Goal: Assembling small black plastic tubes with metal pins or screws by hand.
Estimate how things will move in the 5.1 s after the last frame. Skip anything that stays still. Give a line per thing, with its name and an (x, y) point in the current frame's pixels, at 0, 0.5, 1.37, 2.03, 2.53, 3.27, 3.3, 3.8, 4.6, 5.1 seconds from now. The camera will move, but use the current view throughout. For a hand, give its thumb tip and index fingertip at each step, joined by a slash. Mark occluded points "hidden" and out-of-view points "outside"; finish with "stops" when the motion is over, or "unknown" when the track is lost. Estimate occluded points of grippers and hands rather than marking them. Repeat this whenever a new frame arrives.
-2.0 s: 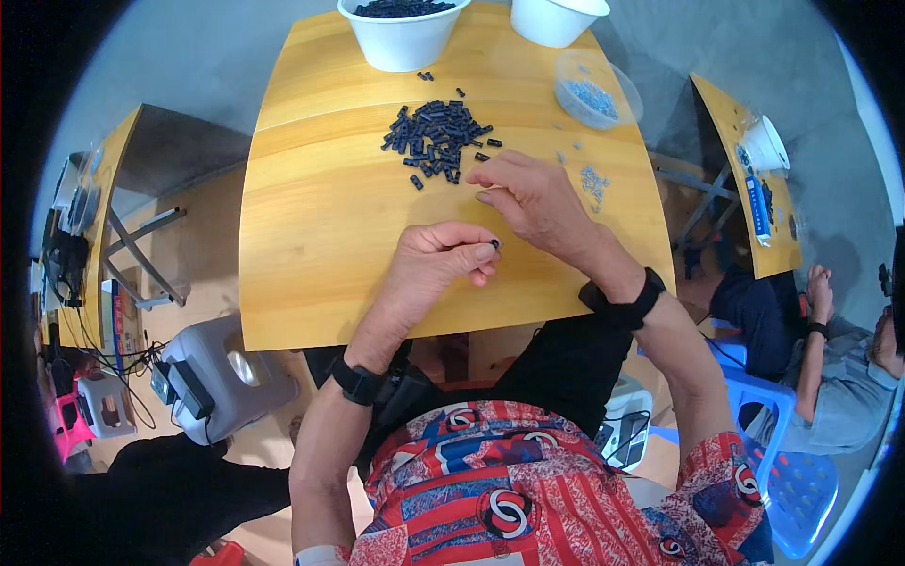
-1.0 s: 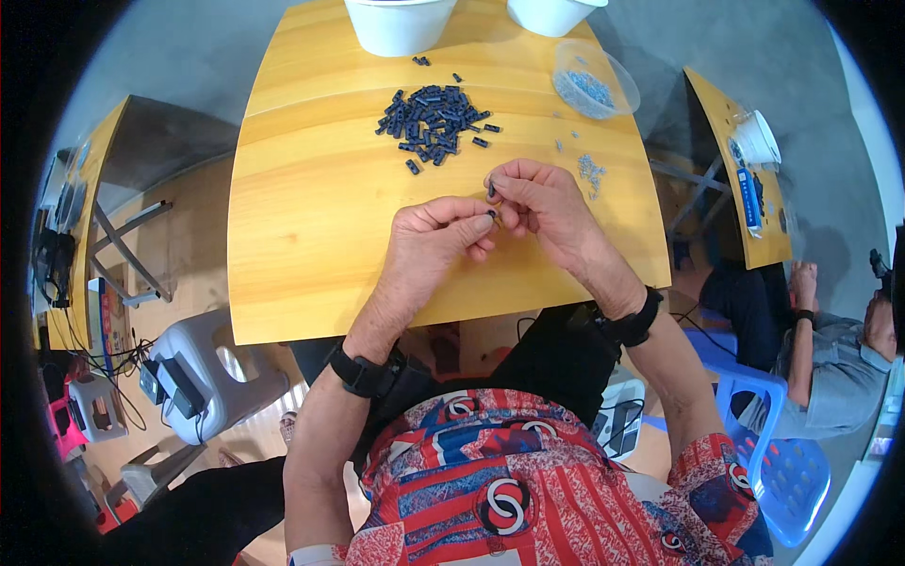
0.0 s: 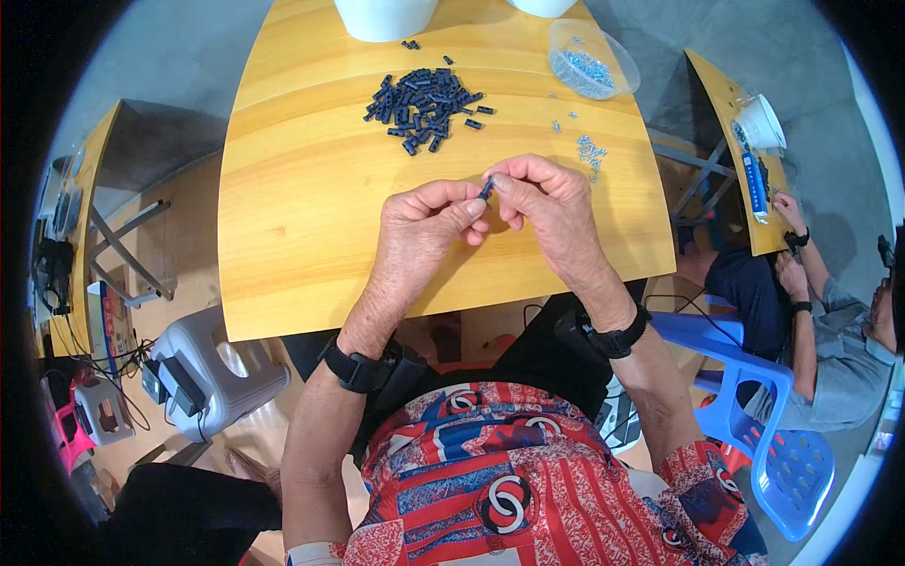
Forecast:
black plastic tube: (484, 195) (483, 196) hidden hidden (485, 199) (493, 217) (495, 215) (527, 198) (537, 181) (530, 173)
black plastic tube: (488, 185) (487, 187) (488, 190) (489, 192) hidden hidden hidden (498, 163) hidden hidden
right hand: (498, 182)/(489, 183) (494, 185)/(489, 185) (489, 189)/(490, 187) (491, 185)/(494, 185) (488, 190)/(489, 193) (497, 178)/(500, 174) (498, 176)/(500, 172) (595, 185)/(597, 183) (567, 171)/(557, 170) (559, 169)/(544, 167)

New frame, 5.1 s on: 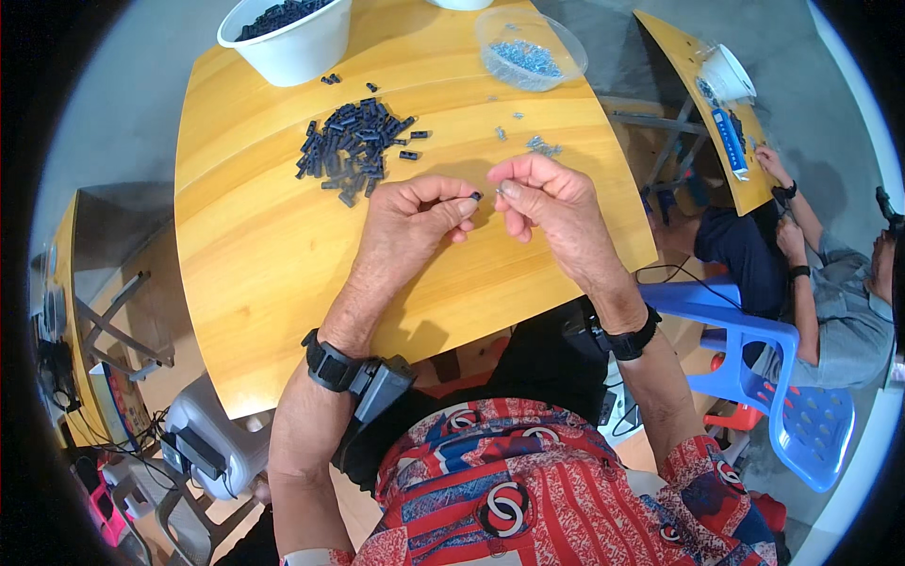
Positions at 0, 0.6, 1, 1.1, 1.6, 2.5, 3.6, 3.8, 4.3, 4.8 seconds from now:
right hand: (507, 186)/(490, 186) (492, 181)/(487, 181) (480, 185)/(478, 185) (480, 186)/(477, 186) (478, 191)/(482, 189) (490, 205)/(483, 191) (482, 201)/(477, 203) (480, 202)/(479, 203) (482, 193)/(472, 196) (480, 193)/(469, 195)

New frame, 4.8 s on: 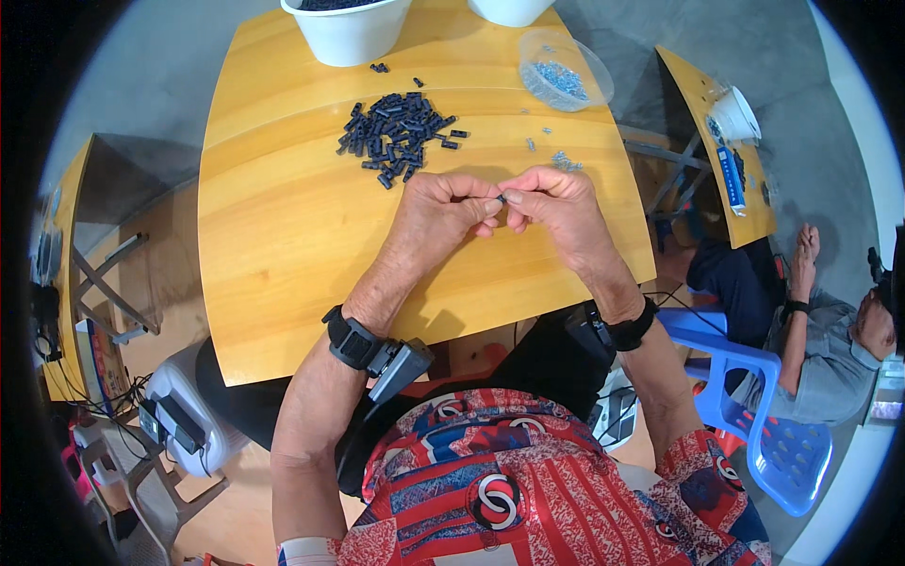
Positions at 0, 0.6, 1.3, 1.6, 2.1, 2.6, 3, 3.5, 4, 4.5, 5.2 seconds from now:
black plastic tube: (501, 200) (500, 200) (491, 201) (504, 204) (516, 222) (505, 193) (500, 187) (517, 231) (523, 248) (514, 214) (507, 203)
black plastic tube: (450, 144) (450, 144) (450, 144) (450, 144) (449, 149) (512, 170) (505, 177) (468, 164) (459, 149) stops
black plastic tube: (458, 133) (458, 133) (458, 133) (458, 133) (458, 133) (458, 133) (458, 133) (458, 133) (439, 134) (458, 127) (518, 198)
left hand: (494, 206)/(499, 205) (495, 206)/(500, 206) (489, 207)/(494, 208) (494, 204)/(499, 208) (508, 228)/(508, 229) (498, 201)/(503, 197) (492, 195)/(497, 189) (508, 239)/(512, 235) (518, 255)/(519, 252) (506, 225)/(511, 220) (499, 211)/(503, 207)
right hand: (509, 195)/(499, 196) (509, 194)/(500, 198) (495, 198)/(492, 201) (494, 165)/(490, 168) (456, 152)/(461, 146) (517, 171)/(503, 166) (510, 181)/(496, 173) (472, 170)/(471, 159) (445, 145)/(454, 133) (472, 137)/(474, 134) (527, 201)/(524, 197)

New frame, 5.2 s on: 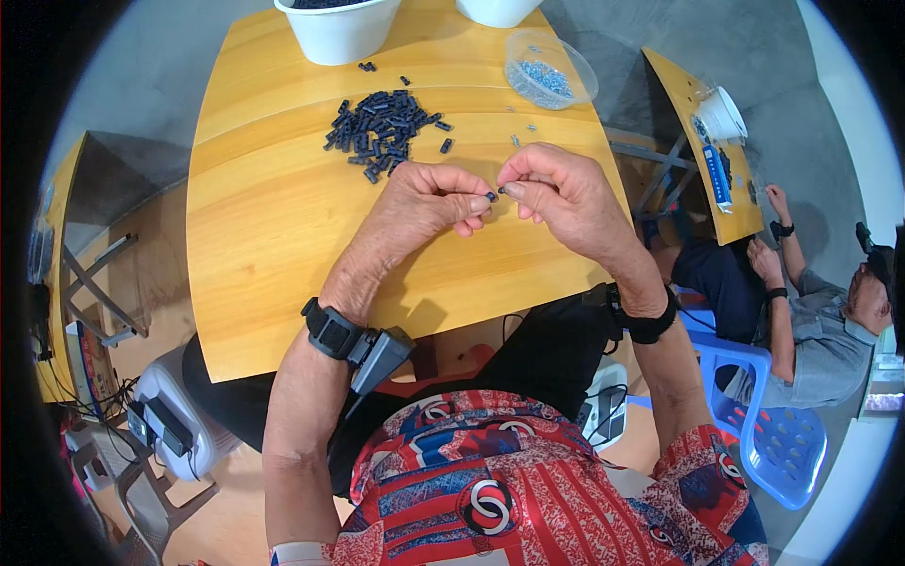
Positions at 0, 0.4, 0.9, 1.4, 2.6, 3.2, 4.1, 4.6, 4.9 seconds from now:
black plastic tube: (502, 190) (495, 198) (495, 195) (495, 192) (482, 181) (487, 192) (485, 198) hidden hidden
left hand: (483, 204)/(487, 201) (484, 208)/(487, 206) (483, 214)/(484, 216) (482, 203)/(482, 209) (470, 192)/(476, 192) (471, 201)/(477, 202) (469, 208)/(475, 219) (455, 226)/(458, 234) (450, 231)/(455, 240)
right hand: (511, 193)/(507, 190) (507, 197)/(502, 194) (501, 205)/(499, 202) (503, 186)/(493, 186) (485, 202)/(489, 175) (488, 212)/(505, 207) (474, 227)/(495, 216) (465, 239)/(486, 235) (450, 257)/(470, 243)

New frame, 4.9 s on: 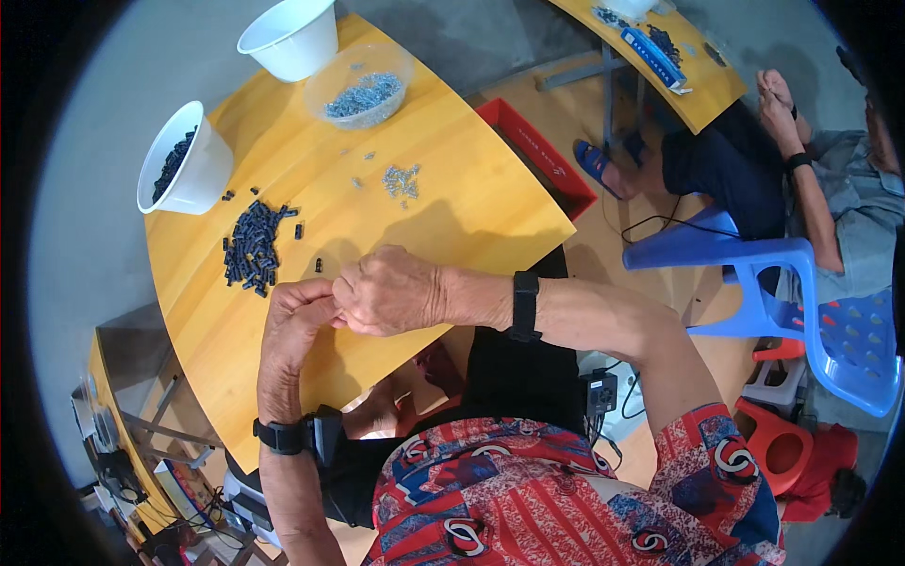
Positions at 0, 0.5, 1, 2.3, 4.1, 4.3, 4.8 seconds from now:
black plastic tube: (298, 231) (298, 231) (298, 231) (298, 231) (297, 342) (297, 348) (296, 356)
left hand: (338, 302)/(348, 305) (339, 300)/(345, 308) (338, 297)/(344, 296) (290, 318)/(291, 311) (296, 342)/(307, 334) (302, 346)/(310, 335) (310, 356)/(314, 345)
right hand: (351, 321)/(364, 300) (348, 319)/(358, 298) (366, 300)/(369, 282) (344, 268)/(334, 258) (314, 345)/(310, 335) stops

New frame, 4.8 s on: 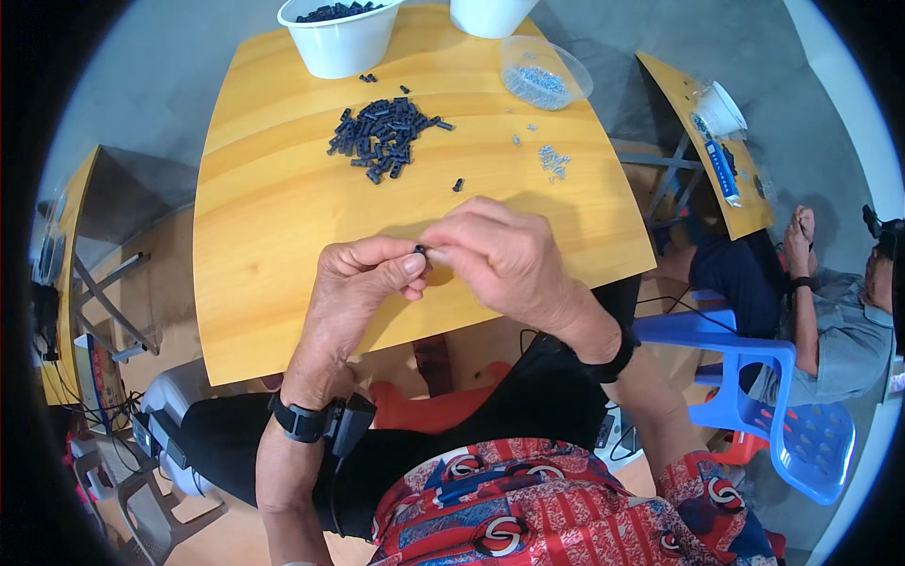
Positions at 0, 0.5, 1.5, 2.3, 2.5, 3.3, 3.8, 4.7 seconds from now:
black plastic tube: (420, 250) (426, 251) (418, 241) (440, 218) (440, 218) (439, 217) (437, 211) (439, 207)
small metal pin cluster: (516, 140) (516, 140) (494, 192) (450, 239) (453, 239) (450, 239) stops
left hand: (417, 264)/(424, 256) (419, 261)/(429, 257) (420, 257)/(424, 247) (437, 230)/(442, 220) (436, 230)/(442, 223) (438, 228)/(446, 223) (436, 223)/(444, 219) (439, 217)/(449, 214)
right hand: (450, 244)/(445, 237) (532, 140)/(532, 141) (508, 197)/(513, 191) (468, 238)/(468, 238) (465, 242)/(466, 247) (464, 247)/(469, 240) (463, 245)/(465, 237) (454, 239)/(458, 236)

